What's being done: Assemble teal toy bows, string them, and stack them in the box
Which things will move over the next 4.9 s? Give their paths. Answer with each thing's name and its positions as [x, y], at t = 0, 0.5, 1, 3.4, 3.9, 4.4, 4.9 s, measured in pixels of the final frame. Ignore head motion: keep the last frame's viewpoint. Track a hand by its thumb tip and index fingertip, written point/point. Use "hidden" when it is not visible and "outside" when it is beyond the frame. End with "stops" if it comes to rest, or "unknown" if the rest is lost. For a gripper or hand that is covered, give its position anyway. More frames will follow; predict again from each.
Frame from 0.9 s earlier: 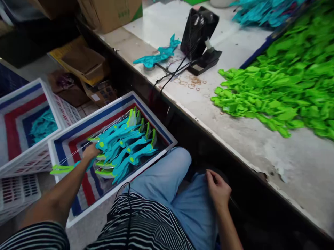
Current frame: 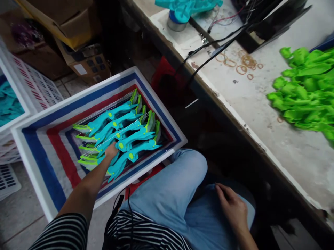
teal toy bow with green tips: [118, 137] [117, 136] [125, 144] [135, 169] stops
left hand: [120, 148]/[117, 144] [114, 138]/[113, 130] [126, 142]/[121, 133] outside unknown
right hand: [216, 186]/[213, 184] [218, 191]/[217, 190] [239, 206]/[229, 197] unknown

